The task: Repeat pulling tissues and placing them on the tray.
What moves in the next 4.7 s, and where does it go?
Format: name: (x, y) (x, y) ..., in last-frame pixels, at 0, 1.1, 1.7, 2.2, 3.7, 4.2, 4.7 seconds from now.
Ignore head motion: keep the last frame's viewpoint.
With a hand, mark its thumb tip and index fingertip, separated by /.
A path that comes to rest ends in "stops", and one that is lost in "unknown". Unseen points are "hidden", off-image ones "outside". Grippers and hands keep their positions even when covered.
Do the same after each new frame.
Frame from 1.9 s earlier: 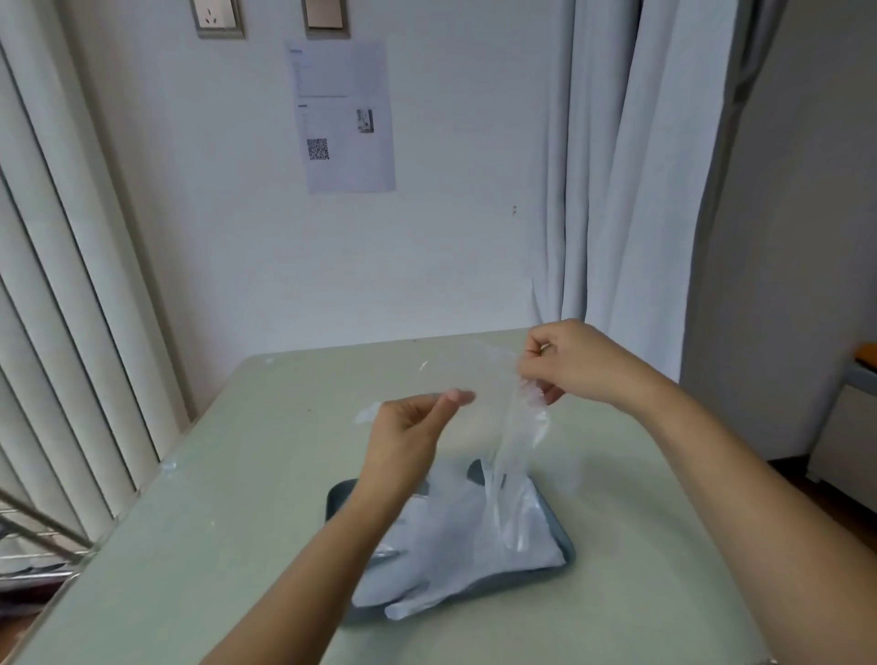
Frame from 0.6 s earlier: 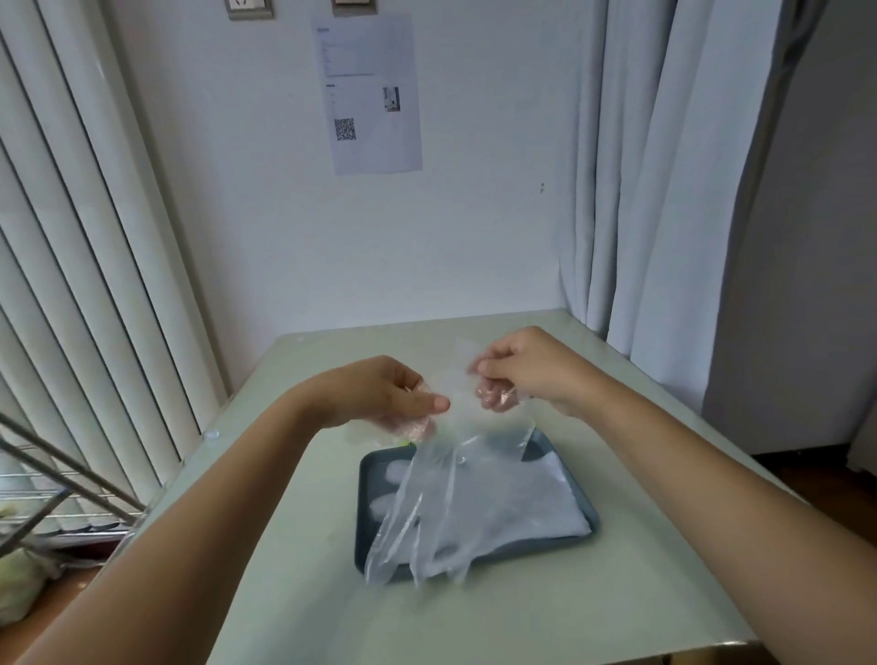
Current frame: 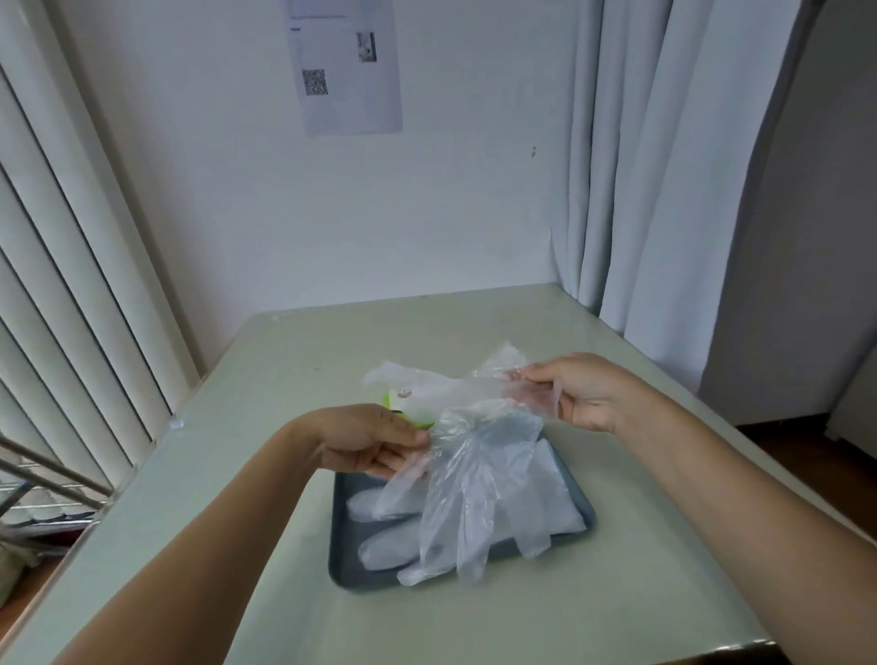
clear disposable plastic glove: (473, 463) (475, 495) (468, 483) (474, 494) stops
clear disposable plastic glove: (414, 383) (414, 383) (414, 383) (414, 383) (414, 383) (426, 382) (430, 338)
left hand: (426, 435)/(431, 456) (438, 445)/(426, 421) (519, 508)/(510, 463) (475, 506)/(460, 456) (374, 396)/(367, 412) (391, 377)/(385, 385) (412, 316)/(413, 316)
right hand: (517, 378)/(503, 383) (541, 469)/(551, 465) (545, 459)/(550, 462) (550, 462)/(550, 464) (554, 408)/(549, 404) (541, 412)/(534, 388) (539, 420)/(535, 401)

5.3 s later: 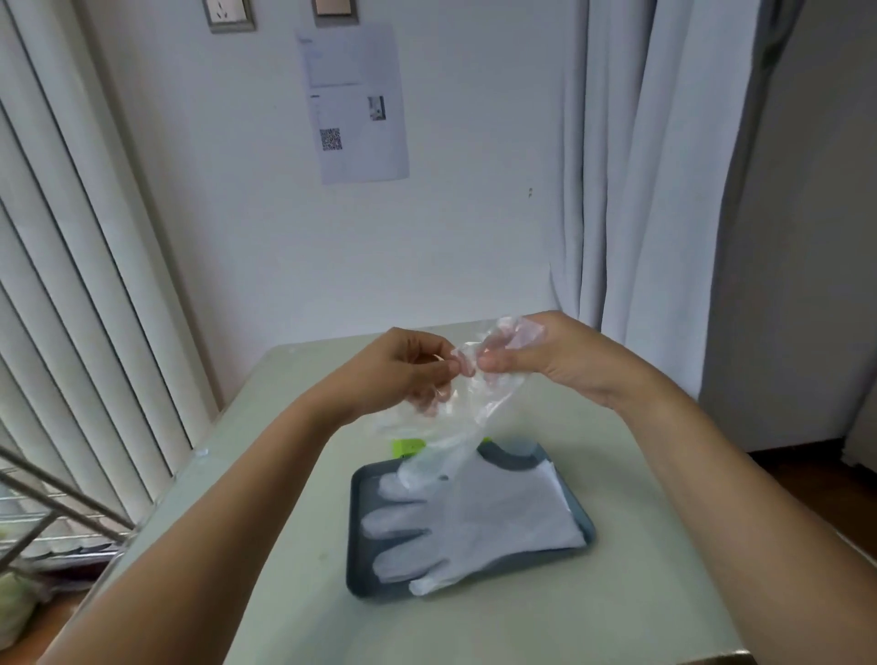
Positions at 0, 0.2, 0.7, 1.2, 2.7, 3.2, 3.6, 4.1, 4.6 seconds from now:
clear disposable plastic glove: (469, 391) (456, 404) (465, 399) (532, 487) (463, 514) (470, 518) stops
left hand: (457, 366)/(468, 378) (464, 380)/(458, 394) (463, 393)/(455, 394) (549, 508)/(508, 475) (407, 506)/(414, 501) (434, 478)/(422, 428) (471, 545)/(476, 522) (493, 556)/(474, 468) (490, 536)/(479, 471)
right hand: (480, 361)/(477, 360) (500, 366)/(501, 365) (525, 349)/(493, 426) (526, 430)/(513, 432) (519, 492)/(504, 484) (516, 481)/(515, 481) (480, 471)/(491, 473) (491, 471)/(467, 452) (488, 465)/(465, 449)

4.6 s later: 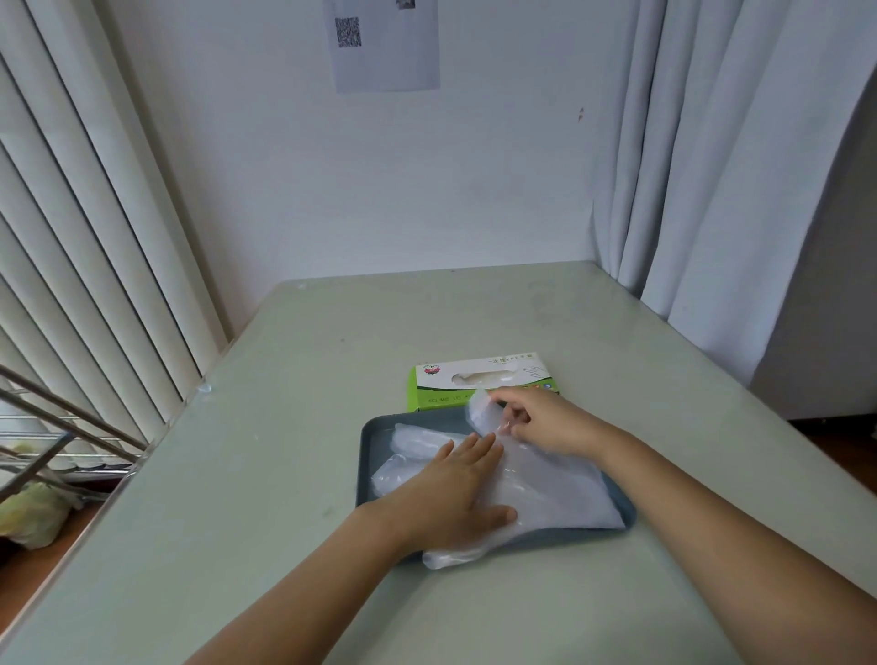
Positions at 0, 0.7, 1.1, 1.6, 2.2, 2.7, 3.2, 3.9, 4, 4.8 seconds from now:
clear disposable plastic glove: hidden hidden hidden hidden hidden (472, 382) (476, 365) (553, 327) (556, 341) (529, 437)
left hand: (514, 506)/(504, 434) (507, 509)/(477, 437) (451, 405)/(444, 391) (460, 390)/(439, 358) (459, 391)/(438, 357) (458, 391)/(437, 358) (458, 391)/(436, 356) (461, 279)/(495, 313) (460, 274)/(501, 320) (508, 358)/(508, 370)
right hand: (513, 426)/(487, 406) (511, 452)/(487, 416) (495, 408)/(480, 393) (474, 381)/(478, 381) (478, 380)/(475, 379) (481, 371)/(480, 377) (480, 345)/(481, 351) (564, 259)/(557, 269) (564, 273)/(559, 286) (537, 397)/(504, 362)

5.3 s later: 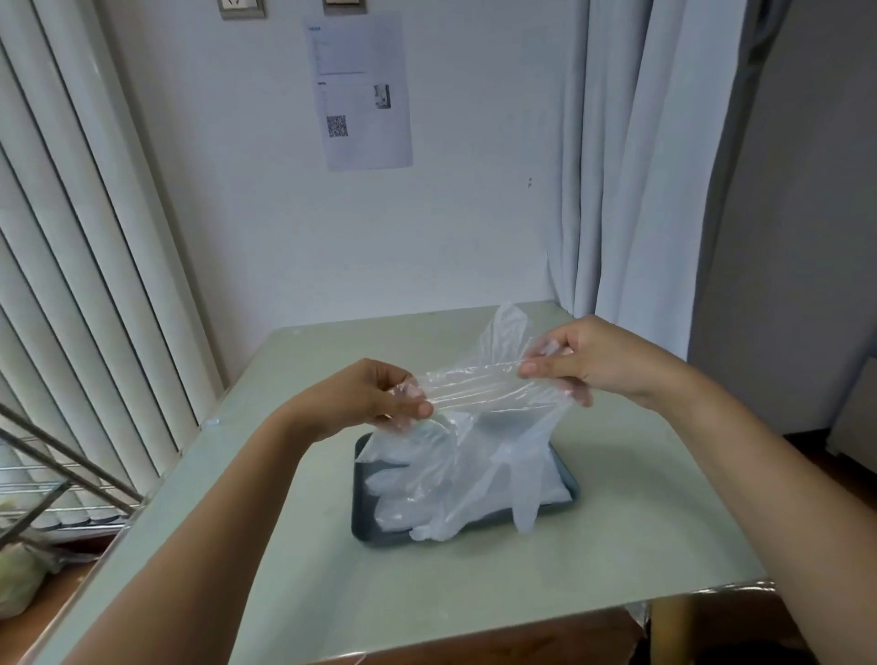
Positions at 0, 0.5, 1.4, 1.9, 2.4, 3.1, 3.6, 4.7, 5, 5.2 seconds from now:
clear disposable plastic glove: (477, 418) (443, 386) (478, 464) (475, 474) (485, 473) (479, 472) (481, 470) (469, 478) stops
left hand: (434, 411)/(423, 417) (398, 348)/(385, 351) (430, 490)/(441, 493) (417, 484)/(439, 479) (479, 452)/(470, 424) (494, 482)/(478, 442) (499, 491)/(474, 439) (448, 489)/(428, 444) (440, 475)/(424, 451) (422, 408)/(420, 401)
right hand: (513, 369)/(517, 371) (503, 361)/(506, 361) (506, 427)/(517, 440) (534, 454)/(547, 450) (534, 462)/(552, 457) (522, 462)/(557, 458) (518, 455)/(556, 458) (501, 476)/(483, 443) (509, 466)/(493, 457) (525, 414)/(503, 405)

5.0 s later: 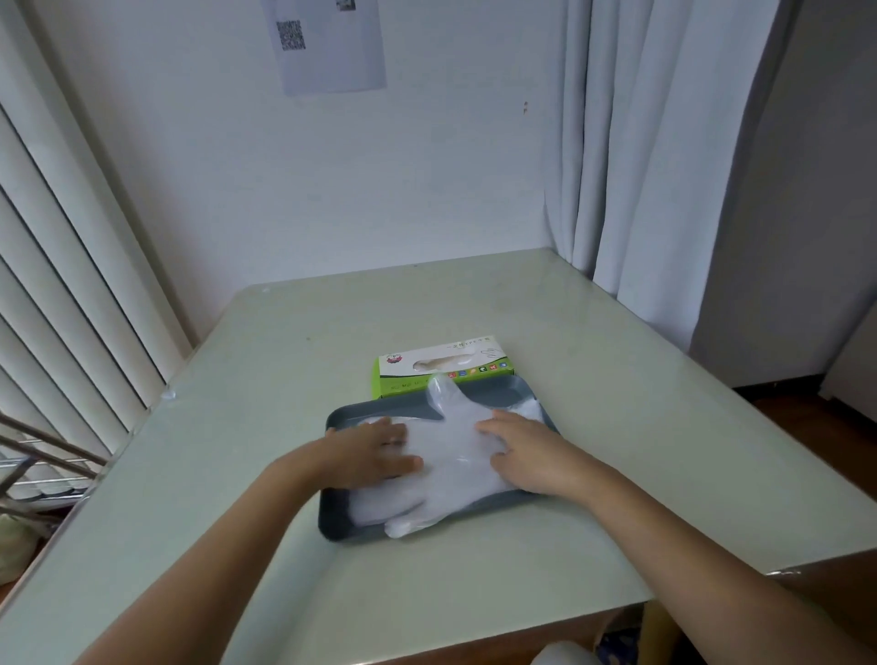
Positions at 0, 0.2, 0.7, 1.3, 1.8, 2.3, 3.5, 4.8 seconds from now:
clear disposable plastic glove: hidden hidden hidden hidden (434, 365) (434, 359) (477, 341) (484, 421)
left hand: (421, 453)/(404, 424) (399, 379)/(398, 369) (408, 375)/(401, 347) (408, 379)/(400, 347) (407, 377)/(398, 346) (406, 377)/(398, 346) (434, 331)/(447, 327) (448, 354)/(471, 385)
right hand: (499, 441)/(481, 429) (518, 382)/(493, 371) (435, 359)/(431, 363) (428, 363)/(436, 371) (443, 355)/(441, 360) (428, 361)/(429, 354) (485, 300)/(466, 305) (470, 284)/(488, 297)

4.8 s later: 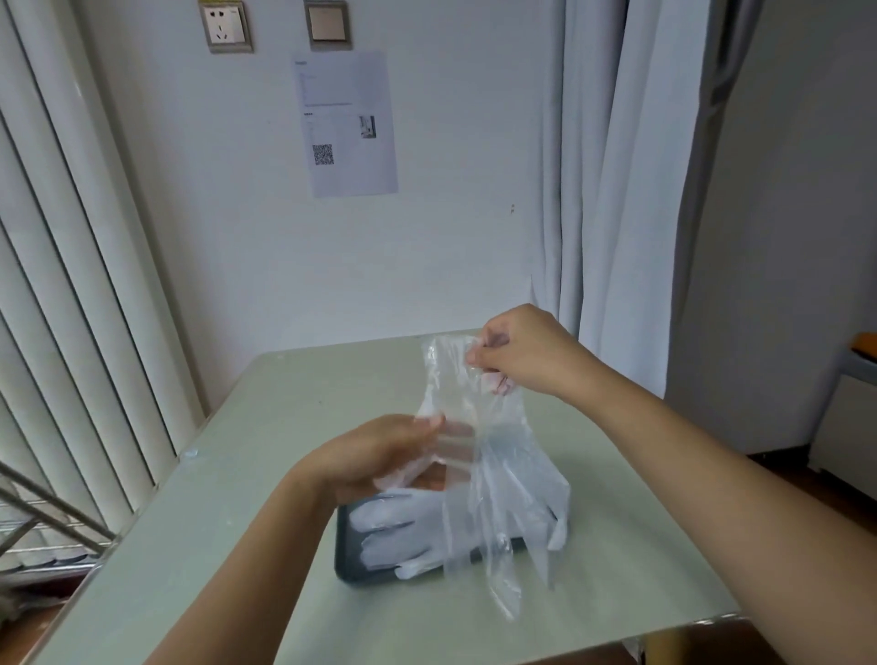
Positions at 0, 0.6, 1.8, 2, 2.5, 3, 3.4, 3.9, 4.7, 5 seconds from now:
clear disposable plastic glove: (482, 466) (438, 460) (459, 504) (463, 494) (459, 497) (459, 498) (457, 496) (458, 495) (446, 504) (446, 504)
left hand: (455, 409)/(471, 438) (398, 429)/(417, 437) (471, 462)/(453, 436) (496, 528)/(486, 468) (410, 531)/(436, 520) (473, 497)/(458, 459) (471, 509)/(445, 472) (467, 514)/(437, 479) (432, 536)/(392, 488) (414, 494)/(394, 494)
right hand: (470, 355)/(484, 366) (502, 417)/(499, 421) (533, 486)/(531, 481) (535, 482)/(530, 475) (535, 484)/(533, 469) (526, 491)/(528, 467) (520, 481)/(527, 468) (516, 449)/(526, 441) (460, 516)/(462, 471) (457, 497)/(469, 468)

